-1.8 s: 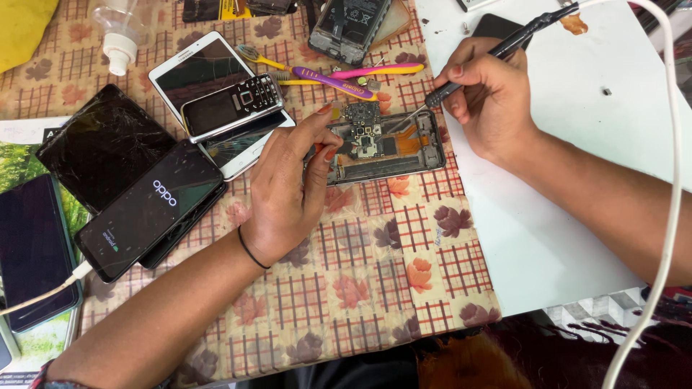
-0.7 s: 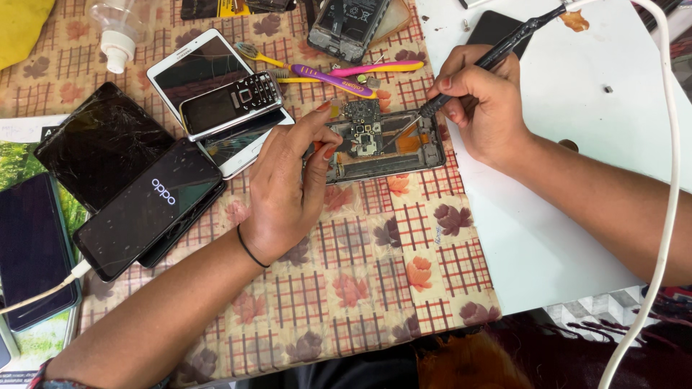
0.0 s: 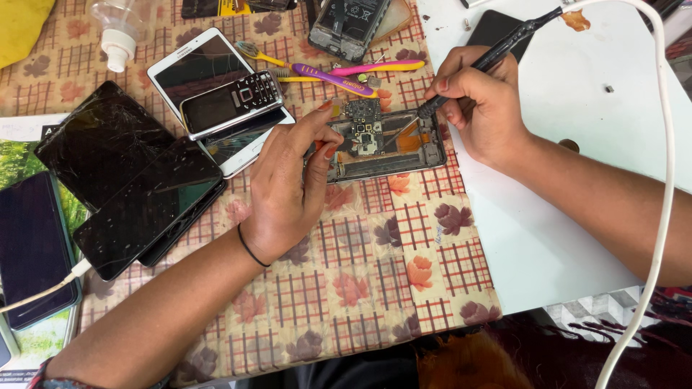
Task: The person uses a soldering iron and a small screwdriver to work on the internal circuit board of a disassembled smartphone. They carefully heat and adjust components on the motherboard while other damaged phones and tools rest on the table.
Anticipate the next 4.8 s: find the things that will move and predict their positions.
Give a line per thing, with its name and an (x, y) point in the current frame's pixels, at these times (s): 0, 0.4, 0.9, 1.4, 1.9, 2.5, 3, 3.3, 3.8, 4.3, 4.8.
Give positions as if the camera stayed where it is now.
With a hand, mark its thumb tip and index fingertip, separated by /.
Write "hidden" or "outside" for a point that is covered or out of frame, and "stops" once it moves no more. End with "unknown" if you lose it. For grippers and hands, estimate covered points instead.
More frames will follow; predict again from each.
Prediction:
black soldering iron with white cord: (483, 63) (484, 63) (484, 63) (487, 62) (487, 63) (485, 63) (483, 65) (485, 63) (488, 61) (496, 57) (498, 57)
right hand: (452, 84)/(447, 98) (451, 84)/(447, 95) (452, 83)/(448, 96) (458, 81)/(454, 94) (458, 83)/(453, 97) (456, 83)/(451, 95) (451, 85)/(447, 98) (455, 82)/(451, 97) (459, 80)/(456, 94) (465, 71)/(461, 84) (467, 72)/(463, 84)

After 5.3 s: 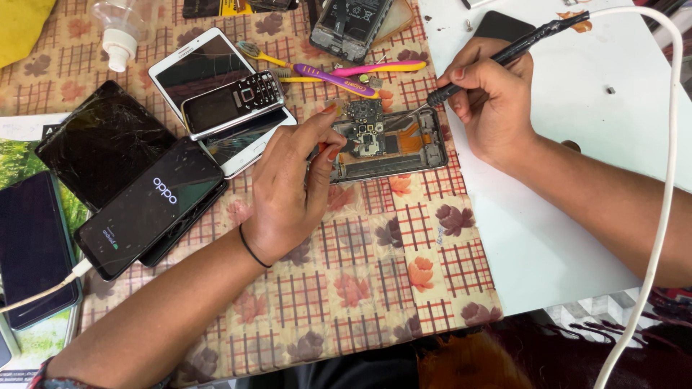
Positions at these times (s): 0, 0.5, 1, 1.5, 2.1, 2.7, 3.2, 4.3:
black soldering iron with white cord: (498, 58) (500, 58) (498, 61) (494, 65) (487, 75) (477, 86) (474, 87) (480, 81)
small orange and black screwdriver: (319, 148) (318, 150) (323, 151) (322, 150) (326, 147) (325, 147) (326, 147) (312, 125)
left hand: (329, 146)/(328, 107) (330, 148)/(329, 109) (337, 147)/(334, 109) (338, 147)/(336, 111) (340, 146)/(338, 106) (339, 145)/(339, 105) (339, 146)/(339, 105) (302, 120)/(284, 85)
right hand: (466, 72)/(462, 84) (468, 72)/(462, 83) (465, 74)/(459, 84) (463, 82)/(459, 93) (455, 93)/(443, 99) (442, 103)/(431, 107) (437, 105)/(427, 108) (446, 97)/(436, 99)

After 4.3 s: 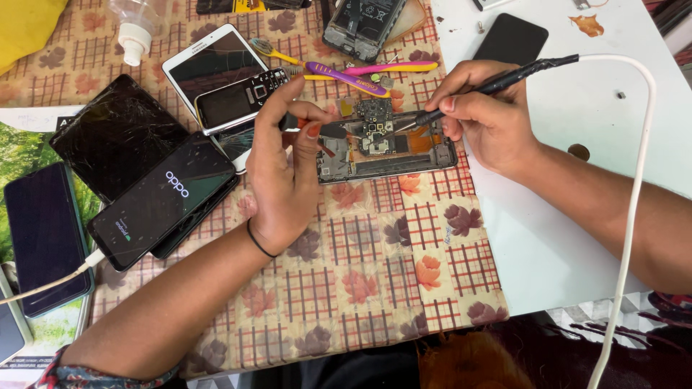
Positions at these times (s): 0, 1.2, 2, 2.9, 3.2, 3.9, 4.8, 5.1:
black soldering iron with white cord: (489, 88) (481, 93) (481, 93) (480, 94) (480, 94) (482, 94) (511, 77) (511, 79)
small orange and black screwdriver: (322, 129) (319, 123) (322, 125) (323, 125) (323, 125) (324, 125) (369, 187) (385, 172)
left hand: (313, 123)/(296, 89) (311, 115)/(296, 82) (316, 117)/(303, 82) (317, 118)/(304, 82) (318, 118)/(304, 82) (317, 116)/(304, 87) (378, 176)/(388, 165) (404, 226)/(431, 228)
right hand: (455, 102)/(445, 105) (439, 107)/(431, 111) (441, 108)/(431, 112) (441, 109)/(431, 112) (440, 112)/(430, 115) (442, 111)/(432, 116) (482, 76)/(473, 84) (484, 81)/(473, 88)

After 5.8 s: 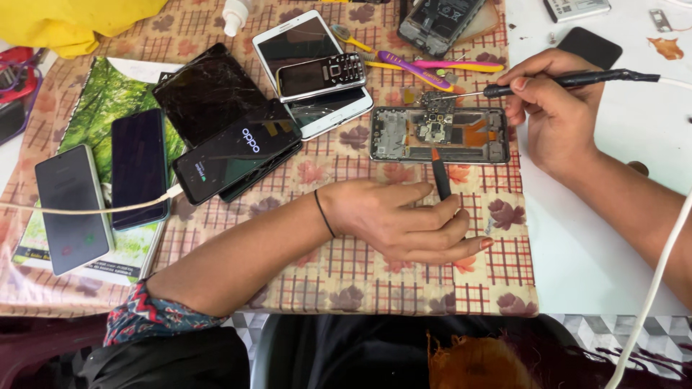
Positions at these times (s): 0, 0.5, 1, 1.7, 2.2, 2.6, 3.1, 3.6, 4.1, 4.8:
black soldering iron with white cord: (551, 83) (554, 82) (529, 84) (530, 86) (530, 85) (525, 87) (521, 88) stops
small orange and black screwdriver: (441, 179) (448, 198) (450, 206) stops
white-edged smartphone with call screen: (73, 209) (73, 209) (73, 209) (73, 209) (64, 260) (62, 254) (64, 238) (141, 156) (229, 62) (204, 81)
left hand: (445, 246)/(481, 240) (444, 245)/(476, 249) (442, 252)/(471, 251) (413, 230)/(413, 207) (51, 175)/(51, 201) (85, 190)/(80, 223) (74, 172)/(68, 189) unknown
right hand: (523, 82)/(513, 89) (526, 80)/(515, 88) (500, 84)/(489, 88) (502, 87)/(491, 90) (500, 86)/(490, 90) (495, 88)/(483, 91) stops

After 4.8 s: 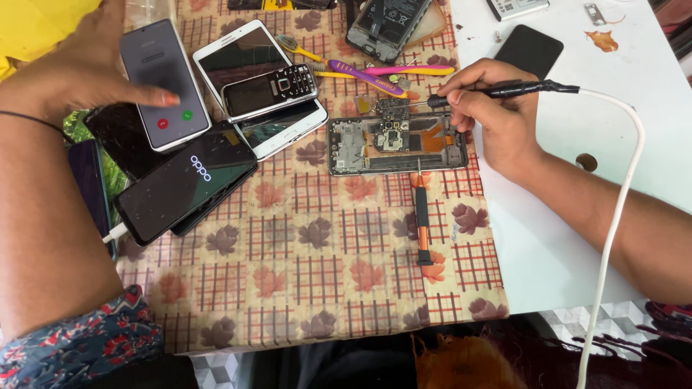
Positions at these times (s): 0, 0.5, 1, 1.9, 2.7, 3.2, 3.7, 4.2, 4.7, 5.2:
black soldering iron with white cord: (484, 93) (486, 91) (490, 92) (500, 94) (504, 92) stops
small orange and black screwdriver: (422, 216) (422, 216) (422, 216) (421, 194) (345, 101) (354, 119) (360, 131) (372, 172) (378, 171) (358, 155)
left hand: (165, 107)/outside (146, 81)/outside (149, 142)/(108, 33) (421, 251)/(420, 240) (365, 123)/(356, 95) (358, 130)/(351, 109) (369, 140)/(363, 119) (376, 174)/(374, 156) (380, 175)/(383, 155) (372, 161)/(363, 140)
right hand: (459, 94)/(447, 94) (459, 93)/(449, 93) (462, 90)/(452, 89) (474, 92)/(463, 92) (479, 89)/(468, 90) (477, 88)/(466, 89) (475, 89)/(464, 89) (480, 89)/(468, 89) stops

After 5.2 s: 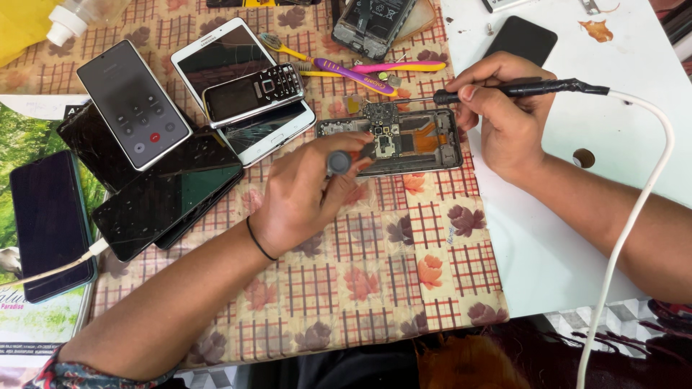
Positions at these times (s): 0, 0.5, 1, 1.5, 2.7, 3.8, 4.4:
small orange and black screwdriver: (348, 159) (344, 141) (347, 133) (352, 135) (356, 139) (357, 140) (358, 144)
left hand: (362, 167)/(352, 146) (357, 156)/(349, 122) (358, 153)/(353, 109) (362, 154)/(345, 96) (367, 159)/(361, 103) (368, 159)/(362, 103) (370, 161)/(367, 109)

